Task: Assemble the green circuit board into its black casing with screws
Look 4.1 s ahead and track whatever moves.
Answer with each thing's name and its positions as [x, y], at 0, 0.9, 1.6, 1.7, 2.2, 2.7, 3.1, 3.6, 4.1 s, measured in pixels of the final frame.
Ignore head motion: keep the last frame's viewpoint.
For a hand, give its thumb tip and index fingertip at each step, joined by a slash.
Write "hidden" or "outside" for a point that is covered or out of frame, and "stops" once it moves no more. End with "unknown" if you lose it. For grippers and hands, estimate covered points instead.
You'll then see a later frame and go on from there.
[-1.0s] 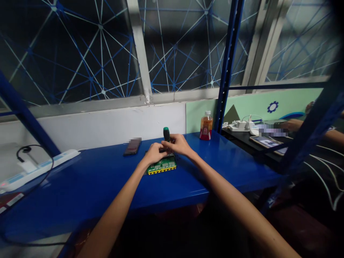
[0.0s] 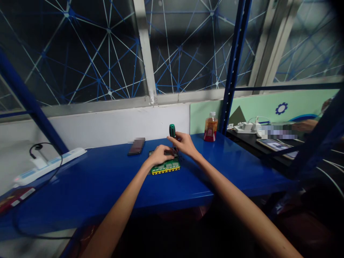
green and black screwdriver: [173, 135] [199, 123] [166, 141] [166, 142] [166, 143] [166, 142] [166, 143] [165, 143] [164, 145]
left hand: [174, 157]/[176, 155] [190, 151]/[190, 149] [156, 151]/[157, 152] [159, 155]/[160, 155] [165, 164]/[168, 160] [166, 164]/[167, 162] stops
right hand: [169, 138]/[175, 143] [196, 121]/[197, 129] [161, 146]/[167, 148] [161, 147]/[167, 149] [161, 148]/[168, 149] [161, 149]/[167, 150] [162, 149]/[168, 151] [161, 149]/[167, 151] [160, 152]/[165, 152]

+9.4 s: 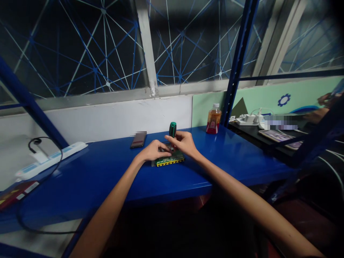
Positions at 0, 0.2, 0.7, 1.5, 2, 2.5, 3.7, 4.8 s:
green and black screwdriver: [172, 133] [171, 135] [170, 136] [169, 136] [168, 136] [168, 136] [173, 131] [196, 119]
left hand: [171, 155]/[173, 155] [171, 156]/[172, 156] [170, 156]/[171, 156] [169, 157]/[171, 156] [169, 156]/[171, 155] [169, 156]/[171, 155] [172, 156]/[172, 156] [187, 143]/[186, 142]
right hand: [167, 137]/[173, 144] [166, 139]/[173, 145] [165, 140]/[173, 146] [165, 141]/[173, 146] [164, 143]/[171, 147] [164, 144]/[169, 147] [168, 135]/[173, 142] [192, 121]/[195, 126]

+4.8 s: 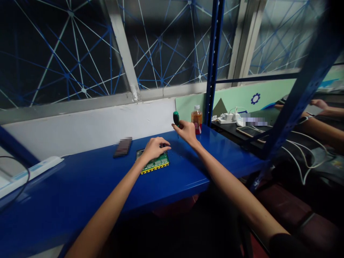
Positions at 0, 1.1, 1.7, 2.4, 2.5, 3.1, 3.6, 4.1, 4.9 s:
green and black screwdriver: [177, 123] [138, 141] stops
left hand: [170, 148]/[170, 146] [142, 161]/[143, 159] [141, 161]/[142, 159] [140, 159]/[142, 157] [140, 159]/[142, 157] [140, 159]/[142, 157] [142, 160]/[145, 158] stops
right hand: [174, 125]/[178, 130] [134, 147]/[144, 148] [133, 147]/[141, 149] [132, 149]/[141, 151] [132, 149]/[141, 151] [132, 149]/[141, 151] [134, 148]/[143, 151] stops

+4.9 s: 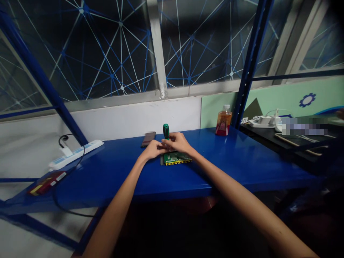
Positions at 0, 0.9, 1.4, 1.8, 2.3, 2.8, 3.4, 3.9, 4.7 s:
green and black screwdriver: [167, 135] [166, 135] [167, 135] [167, 135] [168, 134] [168, 134] [168, 134] [169, 133] [213, 132]
left hand: [169, 151]/[170, 150] [169, 152]/[170, 150] [169, 152]/[171, 149] [169, 151]/[171, 150] [170, 151]/[170, 151] [170, 151]/[171, 151] [169, 152]/[171, 152] [168, 154]/[170, 153] [180, 152]/[181, 151]
right hand: [164, 140]/[169, 144] [163, 141]/[170, 146] [163, 142]/[168, 145] [163, 140]/[169, 146] [163, 141]/[169, 145] [164, 140]/[170, 145] [164, 138]/[170, 144] [165, 137]/[171, 143] [205, 130]/[213, 138]

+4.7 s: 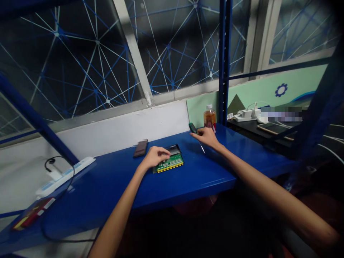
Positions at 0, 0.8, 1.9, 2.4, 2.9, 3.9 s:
green and black screwdriver: [196, 134] [195, 144] [190, 145] stops
left hand: [170, 157]/[171, 155] [178, 149]/[182, 150] [164, 169]/[161, 161] [164, 172]/[162, 160] [165, 172]/[163, 160] [162, 163]/[160, 152]
right hand: [191, 132]/[199, 138] [193, 146]/[199, 146] [192, 137]/[196, 133] [177, 156]/[181, 152] [177, 168]/[180, 153] [177, 164]/[179, 150]

